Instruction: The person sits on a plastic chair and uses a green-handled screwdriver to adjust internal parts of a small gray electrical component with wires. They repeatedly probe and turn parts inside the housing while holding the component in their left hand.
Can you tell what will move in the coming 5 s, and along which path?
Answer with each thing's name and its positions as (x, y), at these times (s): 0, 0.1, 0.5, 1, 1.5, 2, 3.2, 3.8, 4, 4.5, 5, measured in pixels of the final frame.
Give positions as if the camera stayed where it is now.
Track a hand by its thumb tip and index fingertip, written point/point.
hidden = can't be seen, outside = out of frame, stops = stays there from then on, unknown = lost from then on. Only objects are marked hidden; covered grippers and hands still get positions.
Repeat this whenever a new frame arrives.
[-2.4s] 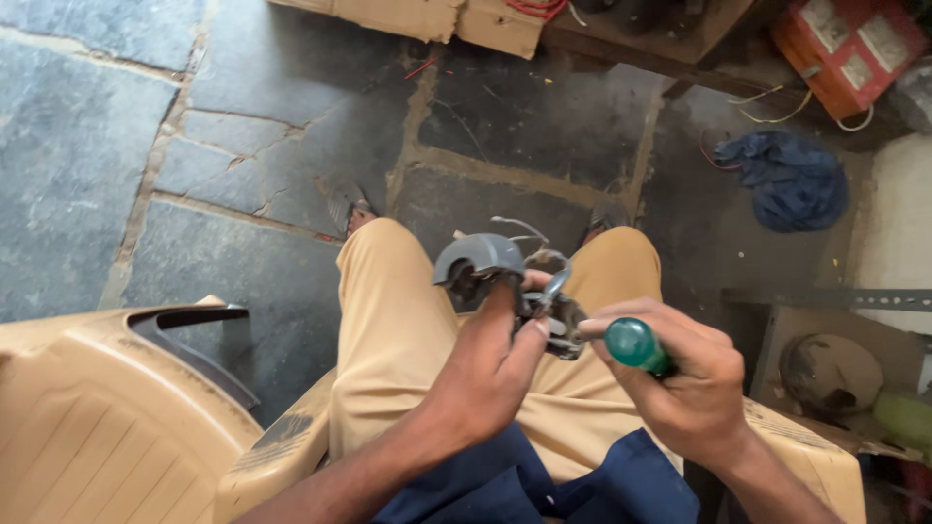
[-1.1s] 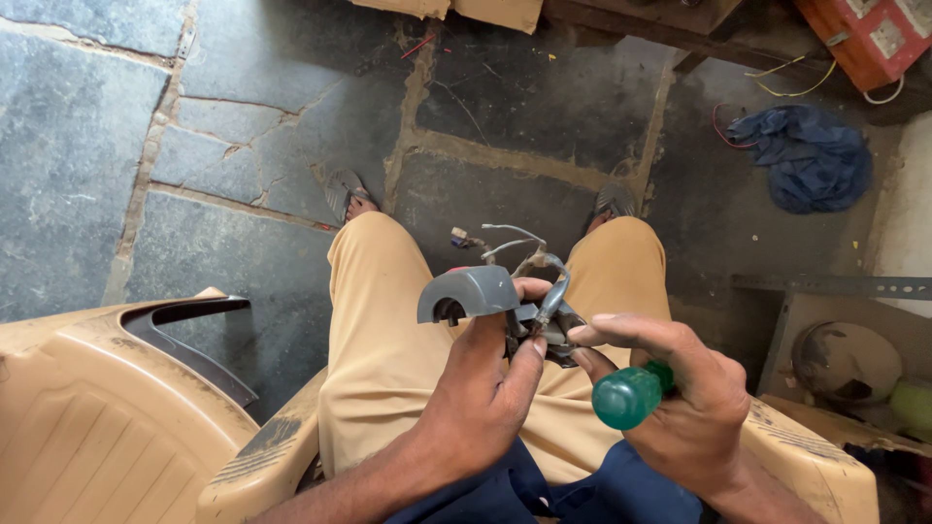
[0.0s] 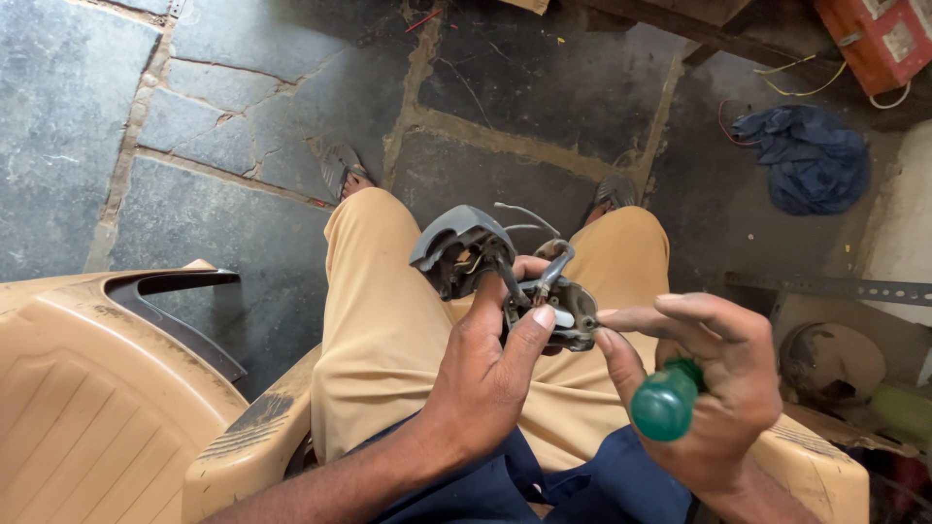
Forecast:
gray handlebar switch housing with wires: (507, 279) (509, 285) (503, 300) (519, 312) (523, 308) (526, 308) (532, 310) (532, 314) (531, 312) (522, 307) (501, 294)
green-handled screwdriver: (673, 393) (663, 391) (619, 403) (614, 397) (616, 391) (616, 388) (623, 384) (614, 389) (620, 398) (701, 426) (624, 333)
left hand: (544, 311)/(548, 278) (544, 314)/(550, 278) (540, 324)/(549, 278) (558, 340)/(561, 279) (564, 348)/(570, 283) (564, 348)/(571, 280) (576, 350)/(573, 275) (583, 363)/(579, 278) (583, 362)/(576, 276) (561, 351)/(563, 268) (535, 308)/(528, 252)
right hand: (607, 334)/(675, 299) (603, 335)/(667, 296) (560, 356)/(609, 334) (576, 347)/(604, 324) (578, 342)/(609, 319) (576, 334)/(612, 315) (589, 329)/(623, 284) (594, 324)/(641, 271) (600, 335)/(652, 280) (670, 335)/(740, 287) (632, 281)/(573, 277)

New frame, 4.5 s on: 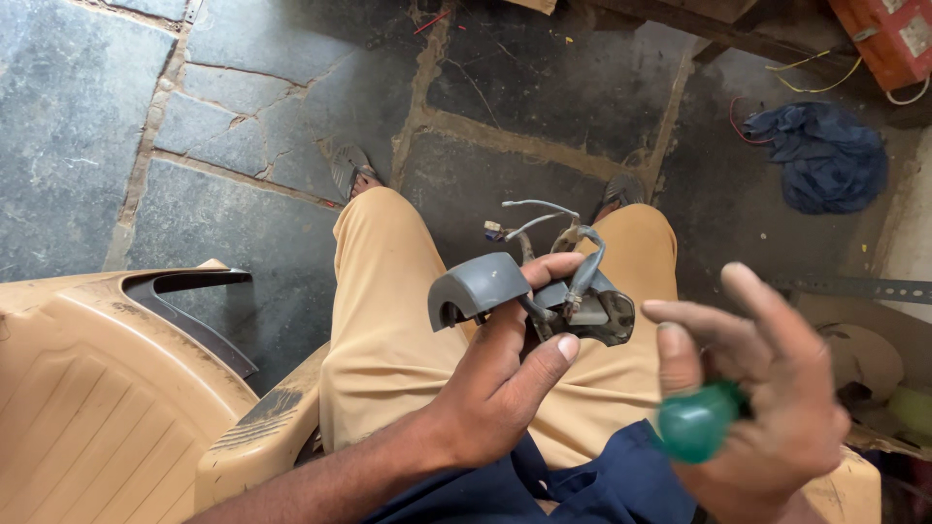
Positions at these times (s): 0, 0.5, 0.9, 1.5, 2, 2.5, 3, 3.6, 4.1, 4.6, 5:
gray handlebar switch housing with wires: (529, 300) (508, 287) (590, 360) (486, 256) (487, 251) (484, 252) (534, 285) (542, 284) (546, 287) (552, 277) (528, 261)
green-handled screwdriver: (705, 416) (631, 327) (657, 292) (730, 274) (661, 308) (687, 293) (616, 352) (601, 368) (592, 371) (590, 391) (714, 336)
left hand: (566, 343)/(569, 261) (540, 300)/(533, 245) (595, 370)/(624, 319) (543, 303)/(541, 232) (534, 288)/(528, 224) (534, 307)/(520, 223) (558, 353)/(567, 255) (560, 357)/(577, 254) (561, 372)/(583, 249) (548, 362)/(585, 268) (576, 328)/(571, 249)
right hand: (675, 326)/(744, 278) (639, 275)/(580, 272) (606, 278)/(547, 268) (666, 285)/(641, 266) (629, 303)/(620, 293) (622, 295)/(614, 275) (599, 345)/(589, 291) (593, 346)/(591, 301) (601, 335)/(597, 294) (600, 346)/(606, 309) (633, 325)/(654, 299)

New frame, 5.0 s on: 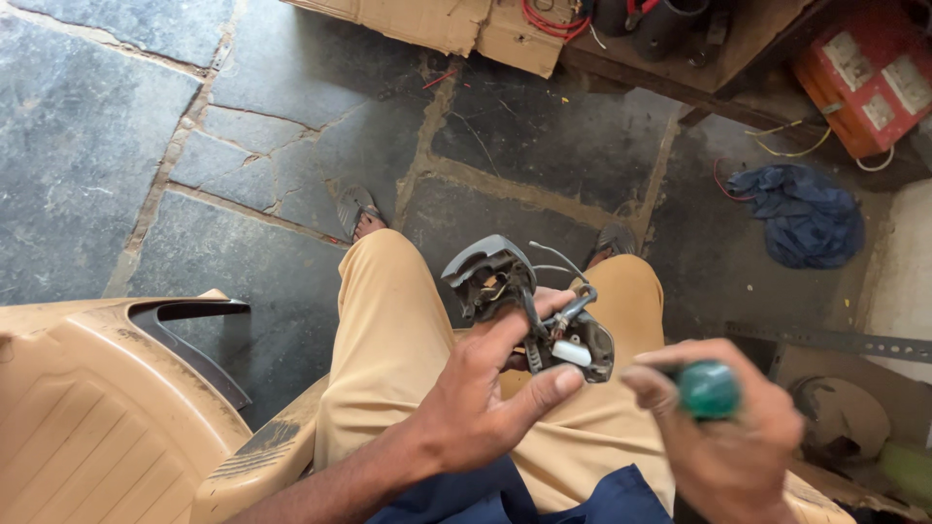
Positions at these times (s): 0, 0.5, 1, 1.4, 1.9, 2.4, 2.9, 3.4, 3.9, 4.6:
gray handlebar switch housing with wires: (527, 310) (531, 309) (537, 316) (552, 316) (523, 301) (531, 303) (531, 300) (546, 308) (558, 309) (562, 303)
green-handled screwdriver: (702, 390) (687, 381) (649, 382) (661, 376) (651, 426) (688, 393) (699, 379) (661, 399) (655, 387) (670, 378)
left hand: (572, 379)/(568, 300) (562, 380)/(561, 289) (570, 394)/(566, 300) (563, 396)/(567, 325) (547, 369)/(546, 283) (547, 372)/(547, 289) (577, 393)/(549, 291) (561, 393)/(553, 316) (556, 391)/(548, 313) (568, 394)/(548, 303)
right hand: (625, 375)/(645, 351) (624, 366)/(623, 330) (625, 369)/(600, 338) (603, 374)/(596, 350) (595, 380)/(599, 358) (625, 375)/(617, 358) (636, 360)/(625, 346) (587, 375)/(589, 346) (592, 366)/(593, 341) (601, 366)/(601, 345)

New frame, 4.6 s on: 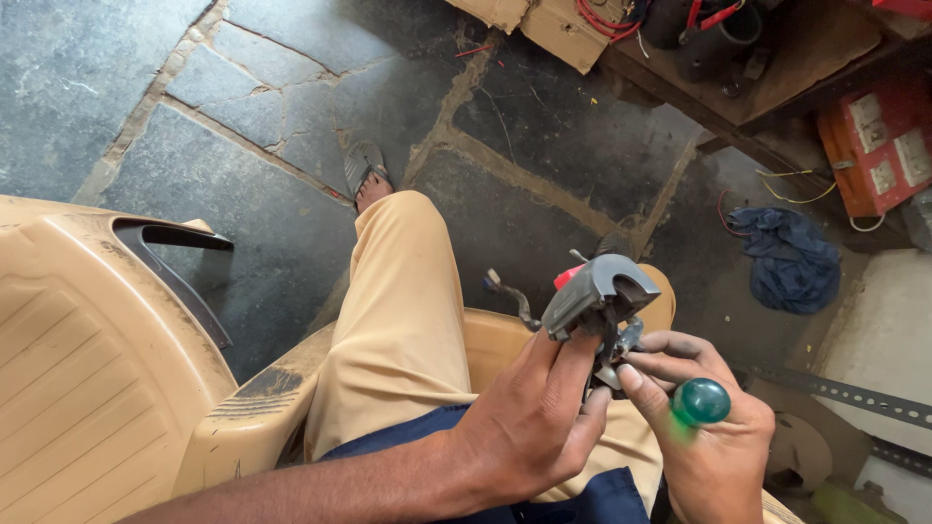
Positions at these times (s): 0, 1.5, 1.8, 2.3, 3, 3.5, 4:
gray handlebar switch housing with wires: (604, 313) (601, 311) (613, 314) (628, 339) (639, 344) (607, 307) (591, 316)
green-handled screwdriver: (696, 405) (673, 458) (671, 455) (687, 442) (693, 394) (704, 455) (680, 450)
left hand: (601, 404)/(602, 310) (620, 415)/(609, 318) (623, 420)/(613, 332) (616, 420)/(625, 338) (627, 428)/(635, 341) (625, 411)/(622, 310) (614, 410)/(643, 319)
right hand: (627, 381)/(629, 361) (633, 389)/(639, 362) (632, 393)/(643, 367) (635, 400)/(646, 379) (645, 400)/(651, 372) (628, 411)/(665, 383) (633, 405)/(659, 378)

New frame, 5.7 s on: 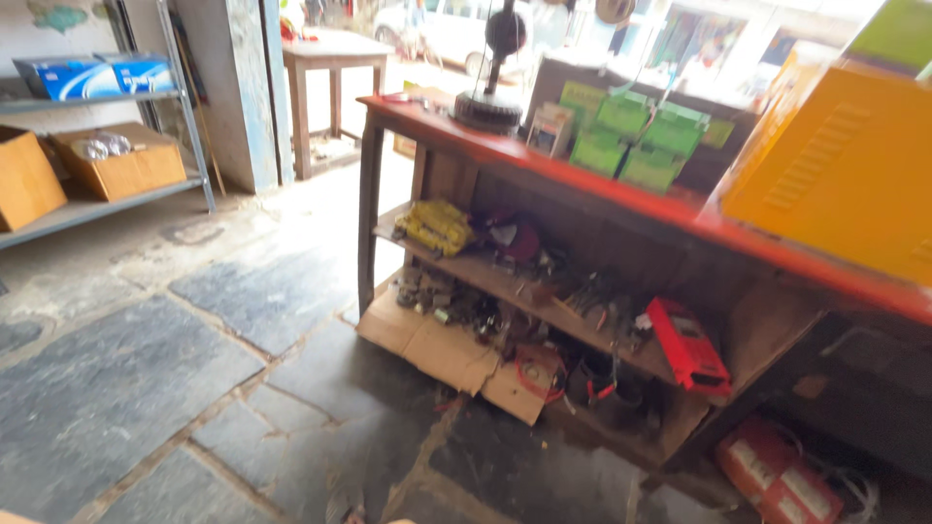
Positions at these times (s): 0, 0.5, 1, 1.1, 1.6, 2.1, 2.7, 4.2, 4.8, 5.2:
gray handlebar switch housing with wires: hidden hidden hidden outside outside outside outside (491, 523) outside (467, 515)

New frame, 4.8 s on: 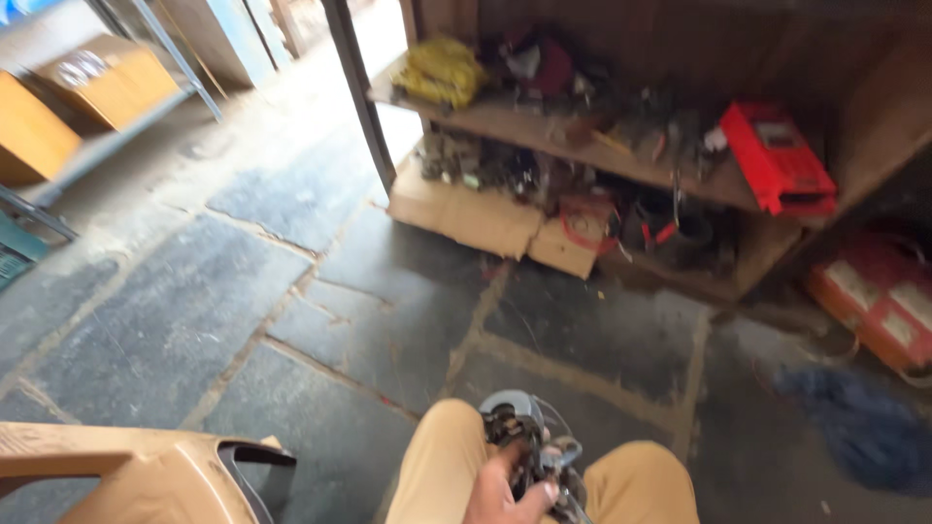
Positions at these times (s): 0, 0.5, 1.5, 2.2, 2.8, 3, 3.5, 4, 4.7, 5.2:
gray handlebar switch housing with wires: (529, 444) (518, 425) (500, 406) (499, 400) (495, 401) (494, 399) (496, 401) (507, 410) (506, 418) (500, 421)
left hand: (548, 483)/(545, 436) (538, 461)/(532, 415) (526, 450)/(520, 406) (527, 457)/(520, 403) (531, 455)/(525, 399) (529, 452)/(523, 400) (526, 449)/(517, 408) (499, 434)/(495, 395) stops

